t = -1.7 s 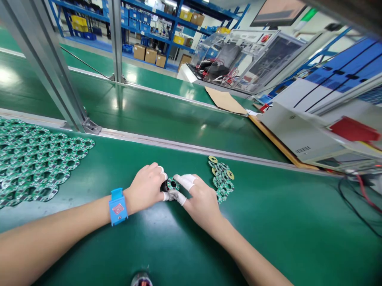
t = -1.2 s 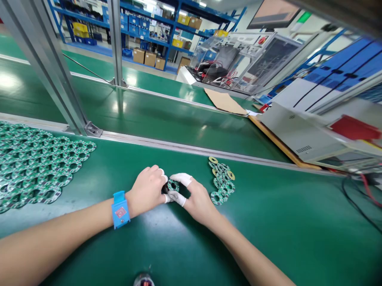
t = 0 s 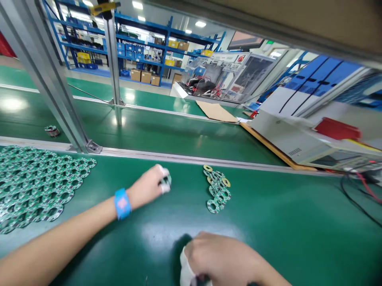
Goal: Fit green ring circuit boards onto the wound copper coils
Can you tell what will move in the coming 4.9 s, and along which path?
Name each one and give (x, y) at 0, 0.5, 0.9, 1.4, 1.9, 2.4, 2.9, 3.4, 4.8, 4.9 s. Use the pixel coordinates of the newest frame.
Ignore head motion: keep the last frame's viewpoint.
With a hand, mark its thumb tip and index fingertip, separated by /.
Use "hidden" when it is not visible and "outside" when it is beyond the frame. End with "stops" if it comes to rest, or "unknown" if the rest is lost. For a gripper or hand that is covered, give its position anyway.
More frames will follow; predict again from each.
wound copper coil: (165, 183) (52, 139) stops
green ring circuit board: (166, 180) (51, 135) stops
wound copper coil: (202, 280) (178, 209) (172, 198) (170, 194) (170, 192) (171, 196) (172, 196) (173, 196) (172, 200) (173, 200)
green ring circuit board: hidden hidden hidden hidden hidden hidden hidden (215, 202) (182, 195) (183, 193)
left hand: (162, 178)/(163, 172) (156, 187)/(164, 164) (172, 209)/(173, 172) (169, 202)/(177, 191) (169, 200)/(175, 192) (166, 196)/(173, 194) (168, 199)/(176, 194) (160, 191)/(174, 183) (178, 186)/(177, 195) (181, 188)/(177, 192)
right hand: (206, 281)/outside (184, 218)/(172, 205) (179, 205)/(177, 198) (181, 203)/(170, 204) (183, 202)/(177, 195) (181, 198)/(180, 201) (181, 202)/(179, 205) (219, 206)/(211, 200) (180, 201)/(179, 183) (182, 197)/(181, 183)

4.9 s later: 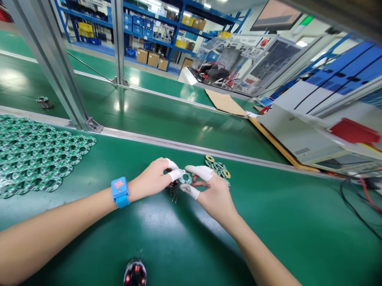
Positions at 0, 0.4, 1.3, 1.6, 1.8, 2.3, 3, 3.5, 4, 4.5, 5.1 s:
wound copper coil: (173, 184) (169, 182) (169, 182) (169, 182) (170, 181) (178, 184) (174, 172) (134, 123) stops
green ring circuit board: (186, 178) (173, 179) (173, 179) (174, 179) (175, 180) (181, 181) (175, 169) (134, 119) stops
wound copper coil: (135, 273) (135, 273) (135, 273) (135, 273) (135, 273) hidden hidden (171, 180) (171, 180) (172, 180) (174, 182)
green ring circuit board: hidden hidden hidden hidden hidden hidden hidden hidden hidden (213, 179) (183, 177)
left hand: (181, 174)/(177, 178) (171, 190)/(165, 180) (171, 189)/(165, 181) (171, 190)/(165, 182) (170, 189)/(165, 181) (164, 185)/(172, 187) (168, 165)/(168, 161) (160, 179)/(168, 155) (168, 185)/(175, 179) (163, 182)/(178, 175) (179, 172)/(172, 183)
right hand: (182, 183)/(183, 169) (172, 185)/(172, 173) (173, 185)/(172, 172) (172, 185)/(172, 173) (170, 185)/(169, 173) (176, 189)/(172, 172) (161, 263)/(140, 256) (172, 190)/(173, 180) (180, 196)/(171, 195) (224, 179)/(210, 176) (178, 183)/(179, 169)

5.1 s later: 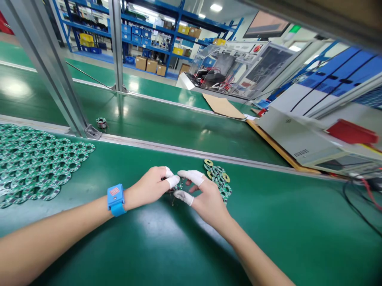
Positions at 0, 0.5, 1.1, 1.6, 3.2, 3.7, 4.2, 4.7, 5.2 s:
green ring circuit board: (181, 182) (183, 174) (171, 183) (173, 185) hidden hidden hidden hidden hidden
left hand: (177, 177)/(170, 189) (179, 196)/(166, 181) (174, 194)/(165, 186) (170, 196)/(170, 182) outside outside outside outside outside
right hand: (176, 189)/(177, 174) (180, 182)/(180, 172) (176, 190)/(171, 179) (171, 190)/(169, 179) outside outside outside outside outside

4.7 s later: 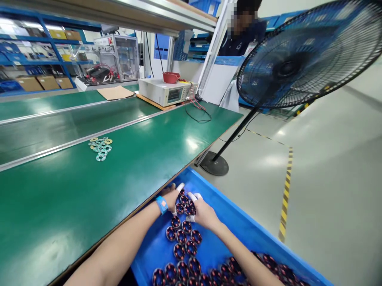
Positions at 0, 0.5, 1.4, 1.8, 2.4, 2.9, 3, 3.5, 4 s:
bunch of wound copper coils: (184, 206) (190, 206) (59, 227) stops
wound copper coil: hidden hidden (1, 227) (13, 218) (24, 188) (39, 185) (39, 182) (16, 183) (16, 183)
green ring circuit board: hidden hidden hidden hidden hidden hidden (81, 140) (32, 164) (17, 173)
left hand: (175, 220)/(182, 185) (186, 225)/(187, 192) outside/(1, 217) (8, 231)/(31, 207) (33, 197)/(43, 170) (32, 191)/(46, 173) (31, 191)/(45, 171) (9, 177)/(21, 167) (16, 177)/(22, 176)
right hand: (190, 218)/(187, 193) (193, 216)/(187, 197) (50, 223)/(45, 194) (100, 164)/(107, 162) (26, 185)/(10, 187) (48, 165)/(53, 165) (75, 143)/(81, 141) (38, 169)/(48, 163) outside/(21, 178)

